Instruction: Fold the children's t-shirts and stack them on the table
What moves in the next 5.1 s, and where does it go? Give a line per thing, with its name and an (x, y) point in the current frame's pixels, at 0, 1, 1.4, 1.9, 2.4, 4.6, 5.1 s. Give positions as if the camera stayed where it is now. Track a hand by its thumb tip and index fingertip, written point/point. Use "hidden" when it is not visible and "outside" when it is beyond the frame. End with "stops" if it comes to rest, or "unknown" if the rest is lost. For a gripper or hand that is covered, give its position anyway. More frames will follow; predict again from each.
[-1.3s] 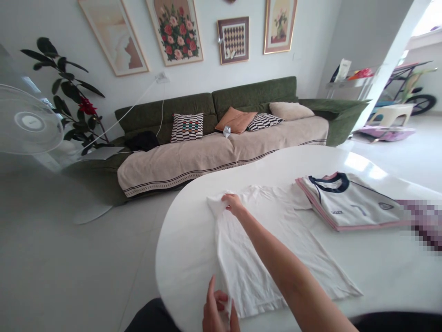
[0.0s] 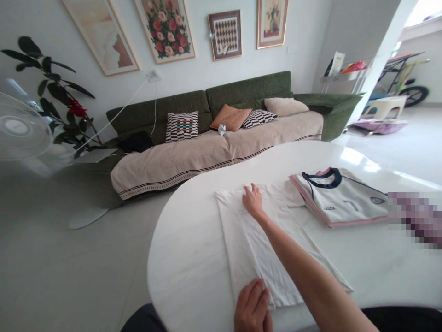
left hand: (262, 311)/(271, 292) (269, 306)/(267, 284) (277, 308)/(262, 274) (275, 307)/(257, 270) (243, 210)/(241, 200) (242, 208)/(240, 200) (271, 199)/(266, 190)
right hand: (244, 196)/(242, 189) (213, 206)/(216, 194) (273, 263)/(268, 241) (277, 274)/(272, 249) (279, 274)/(273, 249) unknown

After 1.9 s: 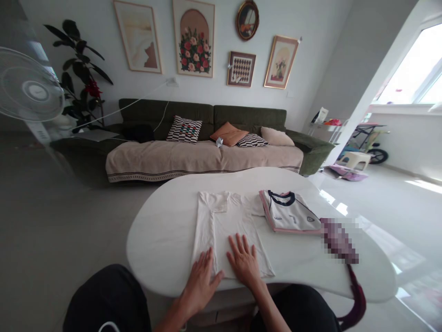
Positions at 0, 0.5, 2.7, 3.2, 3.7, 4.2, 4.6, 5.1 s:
white t-shirt with cartoon print: (228, 231) (228, 231) hidden hidden (219, 237) stops
left hand: (221, 271)/(215, 248) (218, 207)/(218, 200) (217, 206)/(217, 201) (241, 205)/(240, 198) (206, 194)/(214, 197) (214, 198)/(216, 197) (212, 192)/(214, 193) unknown

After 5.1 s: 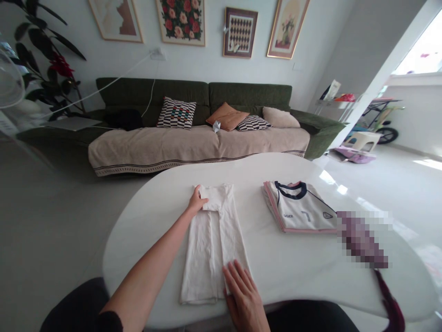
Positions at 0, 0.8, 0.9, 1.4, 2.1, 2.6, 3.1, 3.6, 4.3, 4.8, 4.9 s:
right hand: (231, 292)/(222, 269) (232, 293)/(223, 271) (232, 293)/(223, 271) (231, 322)/(223, 279) (235, 186)/(232, 184) (229, 185)/(229, 181) (217, 197)/(221, 188) stops

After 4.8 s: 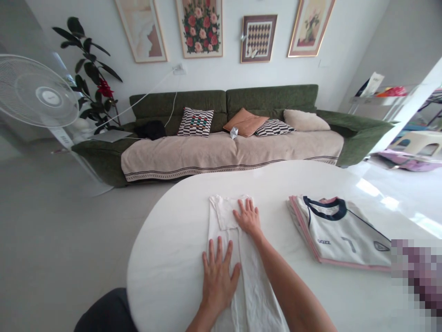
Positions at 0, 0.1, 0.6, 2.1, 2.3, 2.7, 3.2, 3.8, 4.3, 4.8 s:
white t-shirt with cartoon print: (242, 263) (242, 263) (242, 263) (237, 292) (238, 301) (239, 291) (240, 281) (240, 274) (240, 228) (248, 276)
left hand: (237, 265)/(231, 243) (238, 266)/(231, 243) (238, 267)/(231, 244) outside outside unknown
right hand: (235, 211)/(241, 201) (235, 211)/(242, 200) (245, 275)/(250, 253) outside outside unknown

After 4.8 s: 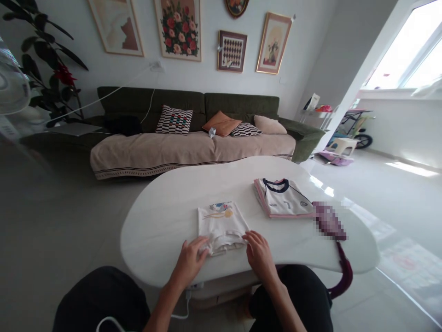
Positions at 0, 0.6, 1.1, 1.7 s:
white t-shirt with cartoon print: (222, 226) (223, 230) (230, 225) (232, 245)
left hand: (207, 250)/(212, 241) (225, 257)/(229, 250) unknown
right hand: (248, 249)/(237, 239) (236, 254)/(232, 254) (259, 232)/(250, 221) (256, 280)/(253, 273)

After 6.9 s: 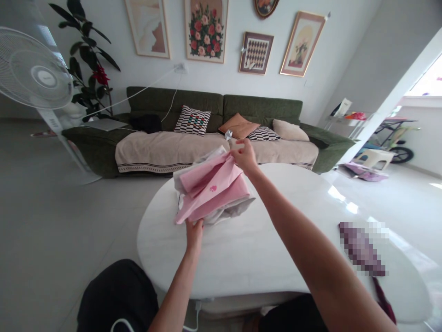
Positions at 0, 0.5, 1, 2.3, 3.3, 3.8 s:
white t-shirt with cartoon print: (224, 208) (217, 204) (192, 198) (189, 204) stops
white jersey with navy collar: (181, 203) (189, 205) (170, 206) (164, 214) stops
pink t-shirt: hidden (290, 194) (342, 258) (266, 240) (243, 267) (285, 271)
left hand: (201, 218)/(190, 209) (218, 211)/(210, 198) (182, 200)/(178, 191) (248, 270)/(256, 258) (243, 253)/(249, 256) (238, 239)/(236, 226)

